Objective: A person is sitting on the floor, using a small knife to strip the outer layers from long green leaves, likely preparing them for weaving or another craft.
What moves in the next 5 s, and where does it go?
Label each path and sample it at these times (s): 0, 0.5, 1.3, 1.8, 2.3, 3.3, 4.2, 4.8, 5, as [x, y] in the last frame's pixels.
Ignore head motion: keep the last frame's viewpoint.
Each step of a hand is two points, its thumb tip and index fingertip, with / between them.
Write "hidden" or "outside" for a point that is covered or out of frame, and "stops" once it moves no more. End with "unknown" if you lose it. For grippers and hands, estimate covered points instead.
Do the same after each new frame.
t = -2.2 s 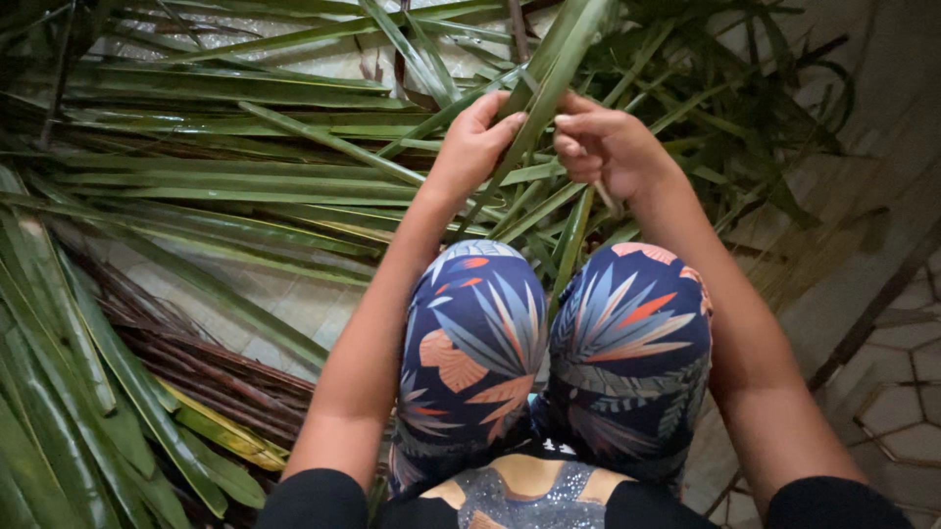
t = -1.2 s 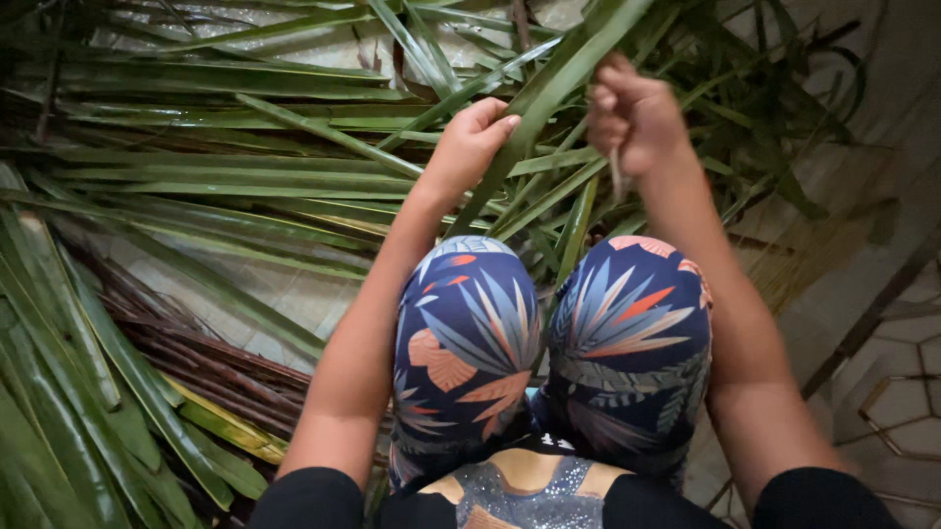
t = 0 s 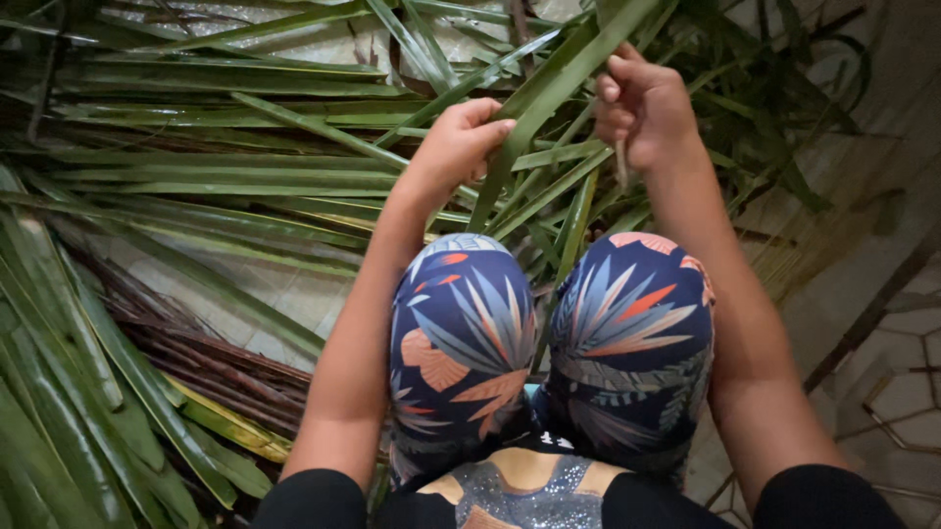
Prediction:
small knife: [616, 110] [596, 130] [655, 97] [577, 104] [564, 109] [637, 84] [536, 128] stops
long green palm leaf with thin midrib: [544, 94] [540, 89] [545, 89] [567, 51] [558, 55] [560, 77] [549, 60] [558, 71] [576, 71]
left hand: [513, 125]/[499, 137] [516, 115]/[524, 118] [509, 135]/[518, 128] [550, 85]/[550, 90] [546, 106]/[545, 105] [502, 128]/[495, 117] [514, 94]/[524, 84] [505, 103]/[519, 96] [499, 107]/[512, 91]
right hand: [608, 66]/[621, 64] [573, 79]/[586, 81] [651, 41]/[663, 34] [560, 81]/[552, 82] [548, 87]/[542, 101] [647, 27]/[651, 35] [527, 117]/[506, 66] [526, 125]/[498, 87] [525, 130]/[494, 95]

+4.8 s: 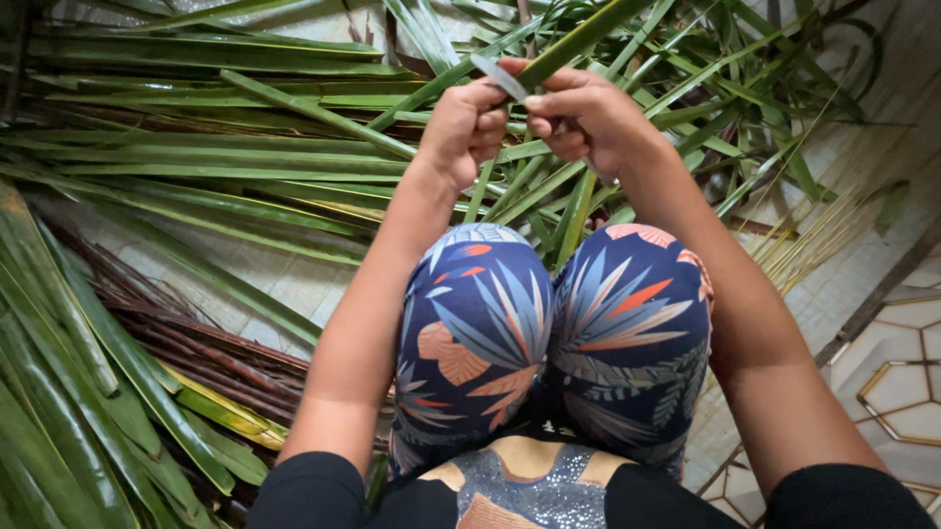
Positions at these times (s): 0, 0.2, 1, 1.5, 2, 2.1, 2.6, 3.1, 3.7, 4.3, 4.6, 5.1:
small knife: [538, 110] [541, 115] [546, 114] [559, 96] [648, 93] [658, 78] [558, 110] [672, 64] [575, 109] [592, 100] [633, 87] [595, 110]
long green palm leaf with thin midrib: [565, 51] [584, 51] [572, 53] [564, 46] [553, 49] [556, 46] [532, 50] [548, 48] [525, 47] [527, 48] [546, 45] [530, 51]
left hand: [508, 86]/[523, 78] [501, 90]/[515, 73] [512, 90]/[510, 111] [518, 87]/[532, 91] [518, 83]/[531, 83] [517, 83]/[534, 77] [506, 79]/[515, 80] [520, 87]/[510, 101] [516, 77]/[528, 74] [502, 80]/[507, 64] [501, 91]/[511, 70] [489, 101]/[510, 81]
right hand: [530, 109]/[501, 68] [529, 115]/[497, 77] [541, 119]/[507, 78] [558, 100]/[527, 64] [648, 25]/[661, 37] outside/[680, 16] [549, 99]/[511, 55] outside/[700, 15] [570, 97]/[537, 48] [568, 82]/[549, 43] [627, 21]/[642, 39] [571, 74]/[561, 43]

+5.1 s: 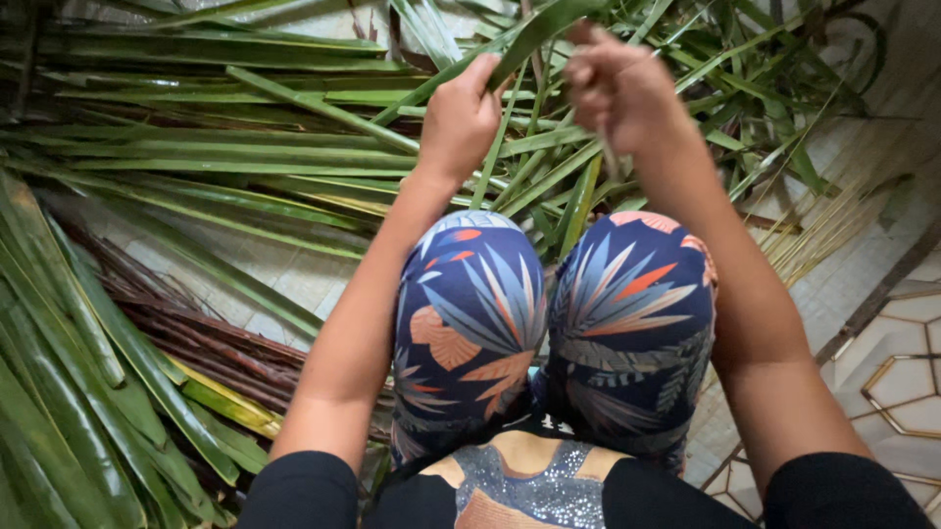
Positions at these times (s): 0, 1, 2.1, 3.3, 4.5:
small knife: [594, 100] [593, 99] [605, 98] [618, 89] [611, 93]
long green palm leaf with thin midrib: [529, 41] [527, 50] [526, 55] [522, 72] [522, 73]
left hand: [488, 92]/[510, 72] [511, 81]/[516, 87] [510, 80]/[514, 100] [500, 95]/[500, 102] [508, 88]/[515, 94]
right hand: [569, 63]/[560, 33] [574, 66]/[555, 22] [575, 61]/[591, 24] [608, 49]/outside [599, 56]/[581, 8]

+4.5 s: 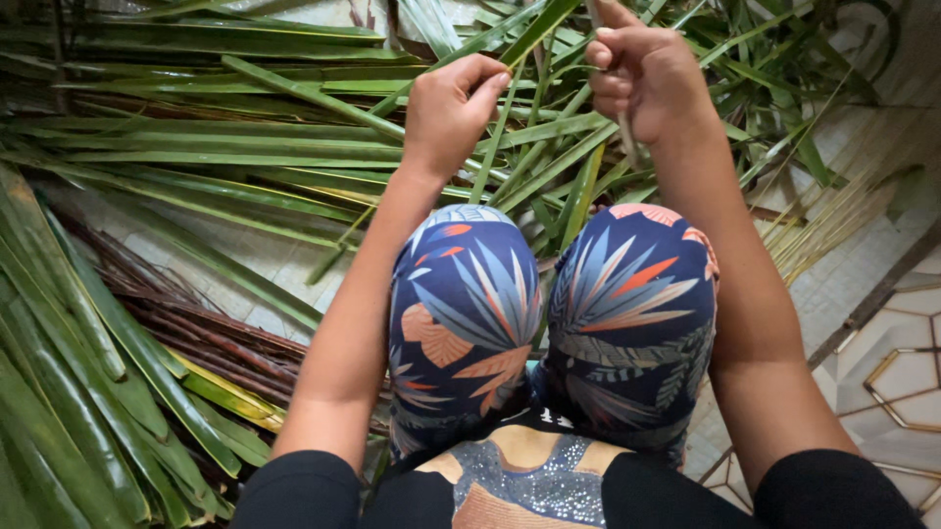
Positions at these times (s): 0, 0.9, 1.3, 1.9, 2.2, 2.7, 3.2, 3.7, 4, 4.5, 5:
small knife: [612, 82] [591, 96] [569, 102] [646, 85] [721, 69] [625, 83] [561, 98] [569, 91] [602, 81] [561, 92] [616, 81]
long green palm leaf with thin midrib: [520, 62] [520, 60] [513, 66] [513, 77] [480, 74] [477, 70] [505, 69] [508, 73] [513, 65] [512, 68] [507, 72]
left hand: [505, 78]/[513, 83] [518, 68]/[521, 76] [508, 72]/[512, 86] [506, 86]/[510, 88] [468, 81]/[474, 83] [467, 79]/[482, 80] [503, 74]/[514, 64] [505, 76]/[514, 65] [506, 77]/[514, 64] [508, 71]/[519, 58] [499, 81]/[513, 75]
right hand: [600, 44]/outside [575, 72]/[549, 33] [558, 92]/[524, 45] [633, 40]/[632, 9] [726, 18]/[738, 17] [609, 63]/[591, 24] [547, 90]/[518, 37] [561, 81]/[531, 36] [590, 54]/[573, 4] [553, 82]/[524, 40] [602, 49]/outside

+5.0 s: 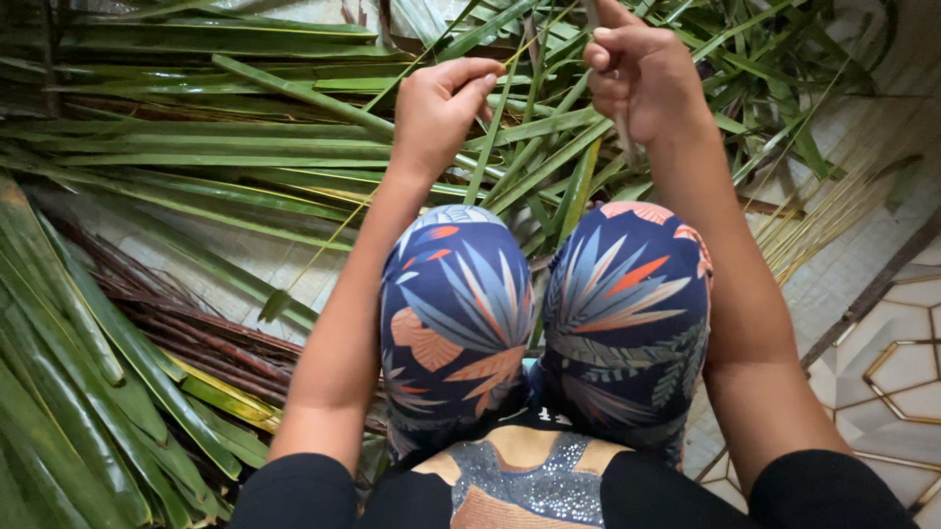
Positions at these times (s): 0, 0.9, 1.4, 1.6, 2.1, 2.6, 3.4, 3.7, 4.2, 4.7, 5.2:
small knife: [610, 76] [609, 78] [572, 77] [590, 77] [658, 74] [742, 86] [605, 81] [664, 76] [578, 74] [585, 75] [557, 106]
long green palm leaf with thin midrib: [500, 69] [513, 72] [511, 61] [514, 65] [496, 95] [461, 109] [532, 91] [507, 93] [388, 63] [454, 104] [501, 106]
left hand: [492, 78]/[506, 72] [505, 86]/[514, 75] [502, 74]/[511, 62] [507, 80]/[515, 70] [477, 113]/[490, 102] [428, 128]/[437, 120] [527, 102]/[527, 103] [500, 100]/[487, 128] [416, 49]/[438, 41] [483, 62]/[524, 97] [524, 83]/[539, 77]
right hand: [596, 43]/outside [600, 39]/outside [565, 65]/[533, 17] [579, 48]/[552, 2] [659, 25]/[678, 27] [758, 24]/[769, 18] [579, 63]/[587, 62] [656, 8]/[678, 19] [562, 63]/[554, 51] [580, 56]/[570, 13] [547, 99]/[519, 68]

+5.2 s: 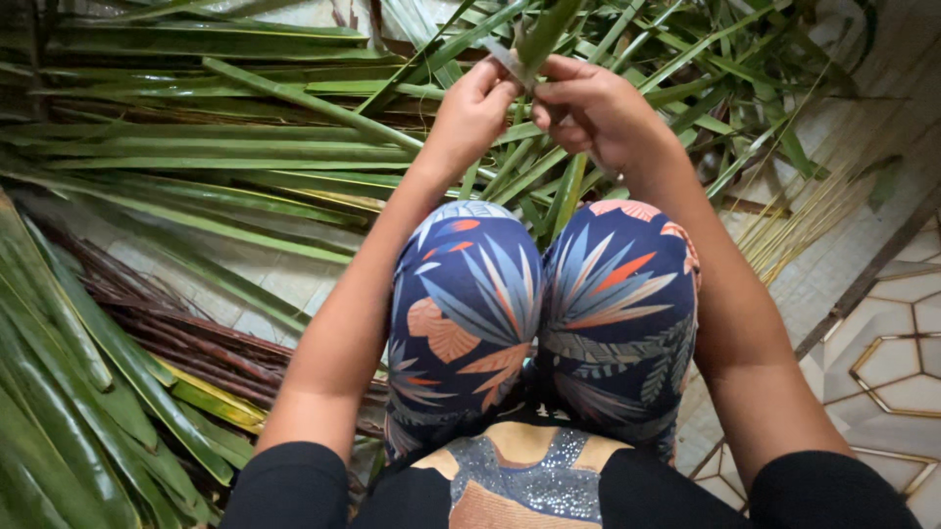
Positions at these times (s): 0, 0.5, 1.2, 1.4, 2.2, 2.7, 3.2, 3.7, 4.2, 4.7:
small knife: [547, 106] [588, 108] [547, 103] [539, 109] [555, 100] [544, 116] [544, 123] [604, 100] [632, 150] hidden
long green palm leaf with thin midrib: [493, 106] [496, 116] [480, 104] [484, 100] [486, 96] [488, 102] [490, 110] [512, 136] hidden hidden
left hand: [515, 83]/[529, 77] [516, 101]/[514, 118] [488, 94]/[509, 92] [497, 91]/[521, 63] [496, 91]/[514, 96] [497, 96]/[512, 105] [504, 97]/[519, 93] [512, 137]/[516, 143] [462, 119]/[475, 103] [382, 176]/[374, 181]
right hand: [538, 98]/[510, 69] [566, 66]/[567, 65] [532, 95]/[509, 58] [527, 99]/[500, 65] [543, 88]/[529, 53] [531, 107]/[503, 75] [526, 107]/[511, 84] [586, 80]/[579, 81] [619, 144]/[628, 163] [641, 153]/[649, 161]

